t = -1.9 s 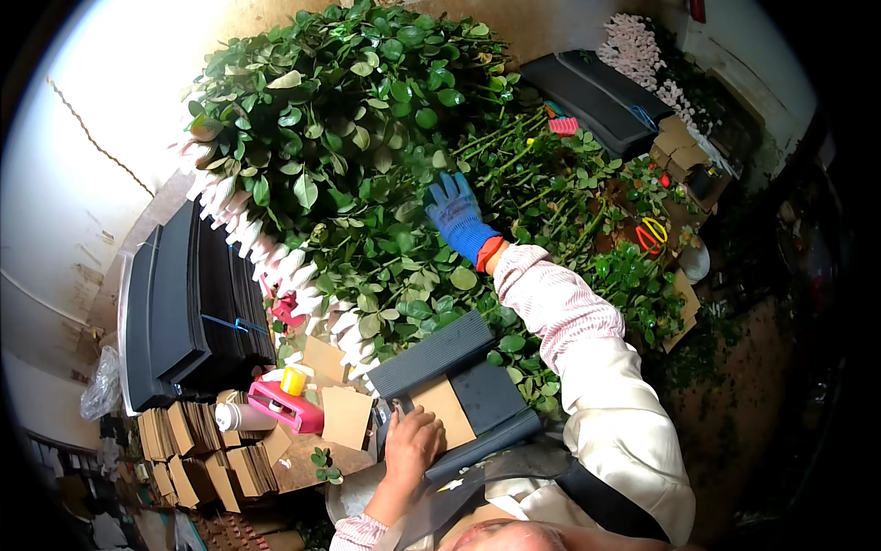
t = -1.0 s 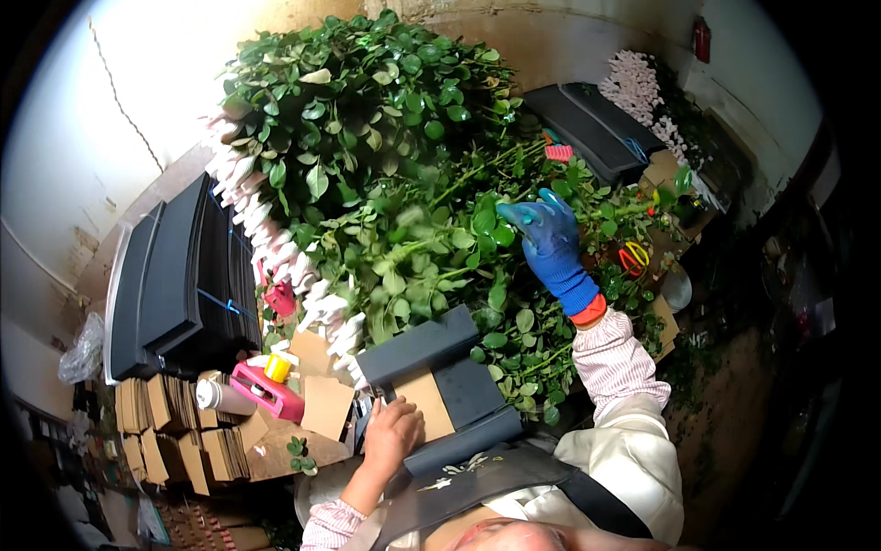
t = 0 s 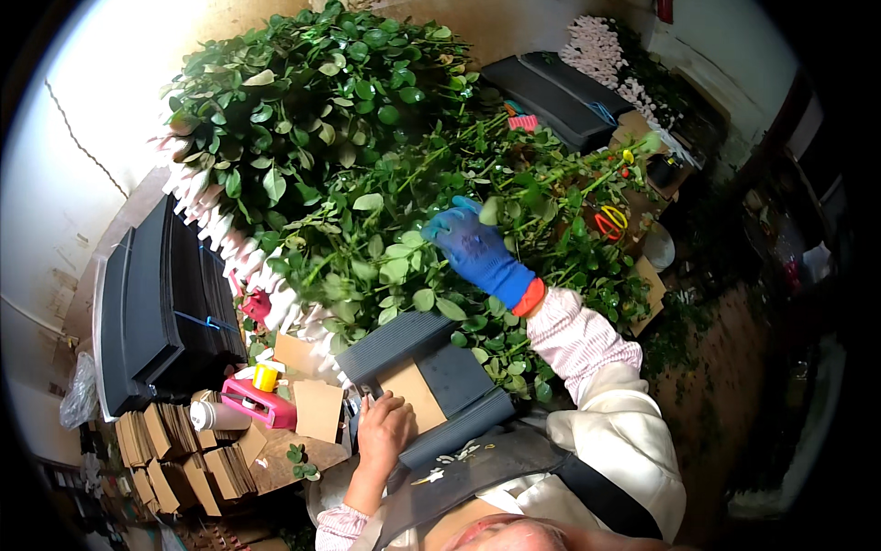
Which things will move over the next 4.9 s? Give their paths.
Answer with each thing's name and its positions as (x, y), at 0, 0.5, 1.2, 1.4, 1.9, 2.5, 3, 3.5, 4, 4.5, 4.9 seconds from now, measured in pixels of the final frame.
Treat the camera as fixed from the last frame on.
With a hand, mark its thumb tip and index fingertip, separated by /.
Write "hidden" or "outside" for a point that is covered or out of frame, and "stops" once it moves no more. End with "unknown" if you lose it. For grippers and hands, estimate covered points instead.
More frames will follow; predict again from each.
long-stemmed pink rose: (427, 242) (417, 249) (490, 344) (514, 344) (505, 371) stops
long-stemmed pink rose: hidden hidden (410, 276) (429, 290) (429, 290) (467, 267) (506, 347) (512, 355) hidden hidden hidden
long-stemmed pink rose: hidden hidden hidden hidden hidden hidden hidden (457, 266) (497, 338) (510, 358) (510, 358)
white mesh bud sleeve: hidden hidden (380, 412) (416, 413) (416, 413) (433, 355) (412, 414) stops
left hand: (410, 417)/(409, 407) (408, 417)/(407, 408) (420, 429)/(393, 395) (416, 430)/(379, 383) (411, 436)/(405, 427) (424, 437)/(414, 422) (425, 435)/(390, 391) (423, 434)/(410, 405) (411, 425)/(374, 386) (412, 421)/(401, 397) (400, 414)/(395, 399)
right hand: (448, 244)/(428, 229) (463, 239)/(436, 228) (546, 323)/(521, 316) (555, 336)/(536, 330) (461, 278)/(429, 268) (483, 237)/(466, 235) (529, 349)/(505, 338) (481, 265)/(474, 260) (526, 320)/(501, 320) (498, 269)/(488, 262) (571, 237)/(553, 220)

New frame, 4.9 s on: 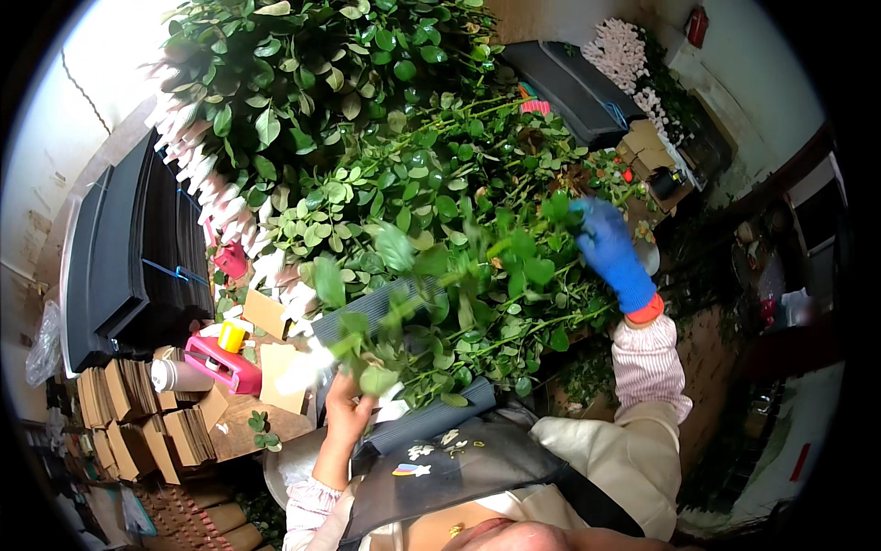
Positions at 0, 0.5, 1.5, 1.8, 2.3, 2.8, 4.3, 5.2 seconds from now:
long-stemmed pink rose: (461, 273) (515, 296) hidden hidden hidden (435, 318) hidden (421, 334)
long-stemmed pink rose: hidden hidden (432, 261) (490, 321) (445, 310) (451, 321) (438, 320) (423, 340)
white mesh bud sleeve: (382, 386) (382, 386) (382, 386) (382, 386) (382, 386) (382, 386) (382, 386) (347, 440)
white mesh bud sleeve: (306, 371) (379, 362) (384, 357) (385, 354) (379, 352) (372, 350) hidden hidden
white mesh bud sleeve: hidden hidden (300, 356) (383, 393) (394, 356) (380, 374) (361, 371) hidden
left hand: (374, 390)/(370, 373) (384, 384)/(369, 356) (388, 383)/(378, 358) (381, 365)/(374, 351) (385, 361)/(370, 349) (382, 357)/(368, 347) (346, 377)/(353, 392) (340, 408)/(335, 418)
right hand: (577, 232)/(563, 212) (590, 285)/(575, 271) (483, 237)/(455, 231) (525, 287)/(496, 263) (419, 336)/(422, 320) (409, 338)/(417, 326) (414, 346)/(416, 328) (430, 368)/(418, 340)

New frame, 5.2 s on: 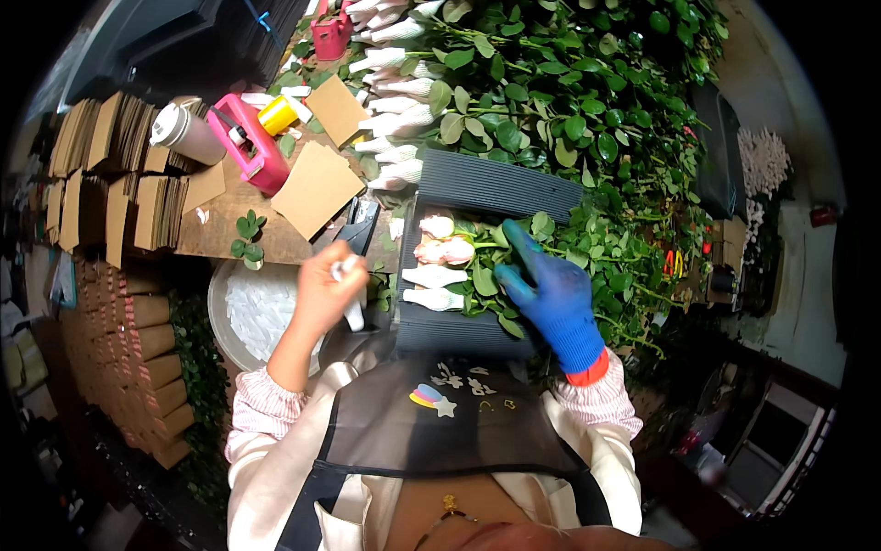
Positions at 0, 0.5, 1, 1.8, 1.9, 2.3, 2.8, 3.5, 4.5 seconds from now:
white mesh bud sleeve: (434, 277) (367, 259) hidden hidden hidden hidden hidden hidden hidden
left hand: (369, 261)/(353, 269) (371, 261)/(363, 274) (409, 282)/(402, 284) (416, 294)/(428, 226) (417, 295)/(426, 224) (442, 304)/(422, 225) (440, 307)/(428, 241) (443, 287)/(433, 247) (455, 256)/(433, 226)
right hand: (496, 278)/(502, 242) (481, 288)/(494, 274) (463, 305)/(477, 290) (475, 302)/(473, 297) (474, 300)/(470, 295) (472, 294)/(472, 274) (458, 294)/(459, 274) (462, 271)/(461, 256) (472, 257)/(474, 238)

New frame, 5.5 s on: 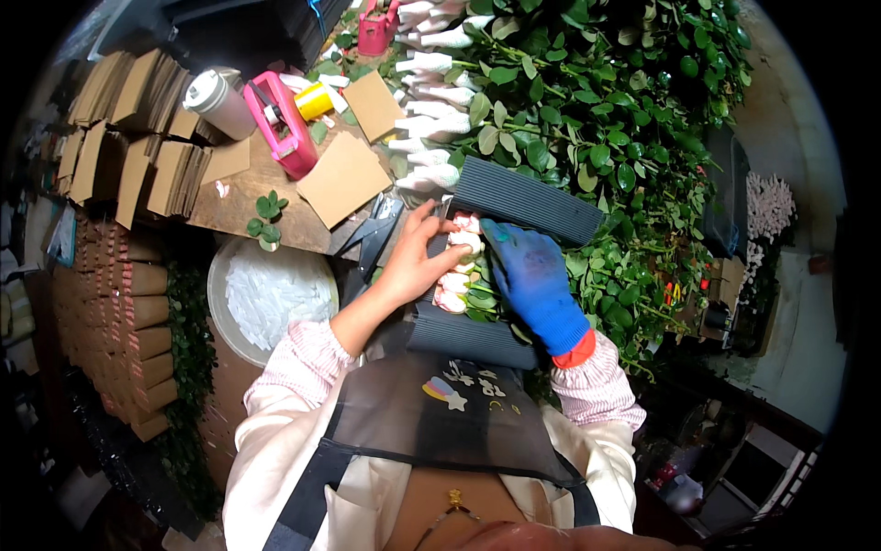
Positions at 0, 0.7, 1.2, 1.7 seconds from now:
brown cardboard square: (343, 179) (370, 170) (499, 271) (479, 265)
left hand: (456, 249)/(449, 227) (360, 200)/(356, 177) (388, 226)/(392, 219) (461, 303)/(486, 223)
right hand: (500, 256)/(492, 219) (490, 292)/(501, 249) (523, 279)/(517, 285) (497, 272)/(509, 275)

